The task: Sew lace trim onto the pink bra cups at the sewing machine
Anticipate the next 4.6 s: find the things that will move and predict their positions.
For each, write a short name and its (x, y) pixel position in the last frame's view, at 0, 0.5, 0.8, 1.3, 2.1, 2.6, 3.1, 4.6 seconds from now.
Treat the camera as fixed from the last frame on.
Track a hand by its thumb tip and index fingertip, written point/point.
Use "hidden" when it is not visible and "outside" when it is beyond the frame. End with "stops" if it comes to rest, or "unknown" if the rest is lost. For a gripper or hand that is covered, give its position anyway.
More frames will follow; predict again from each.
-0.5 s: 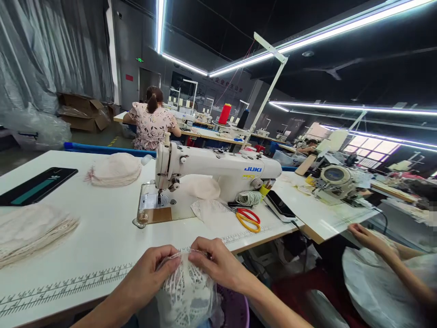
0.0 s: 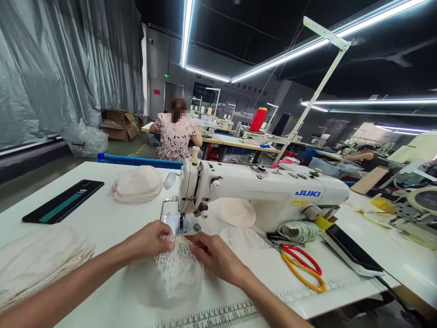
bra cup with white lace: (176, 272) (173, 260) (174, 257) (177, 251) (181, 238) (182, 231) stops
left hand: (175, 247)/(168, 249) (175, 233)/(171, 239) (164, 225)/(174, 225) (167, 237)/(178, 235) (177, 227)/(183, 233) (174, 241)/(183, 243) (176, 240)/(182, 248) (176, 252)/(183, 251)
right hand: (196, 248)/(195, 252) (181, 251)/(185, 247) (182, 254)/(185, 244) (180, 254)/(183, 241) (183, 268)/(187, 239) (182, 260)/(186, 250) (191, 247)/(191, 255) (187, 256)/(192, 260)

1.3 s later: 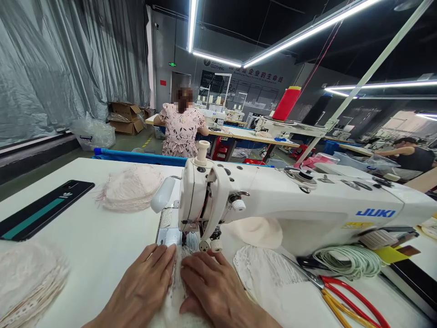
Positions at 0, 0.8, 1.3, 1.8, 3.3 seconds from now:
bra cup with white lace: (175, 290) (181, 270) (182, 261) stops
left hand: (162, 264)/(178, 258) (176, 254)/(184, 260) (169, 280)/(182, 281) (173, 278)/(182, 285) (172, 293)/(184, 288)
right hand: (176, 306)/(182, 275) outside/(189, 272) (180, 316)/(187, 292) (194, 290)/(194, 300) (188, 306)/(195, 307)

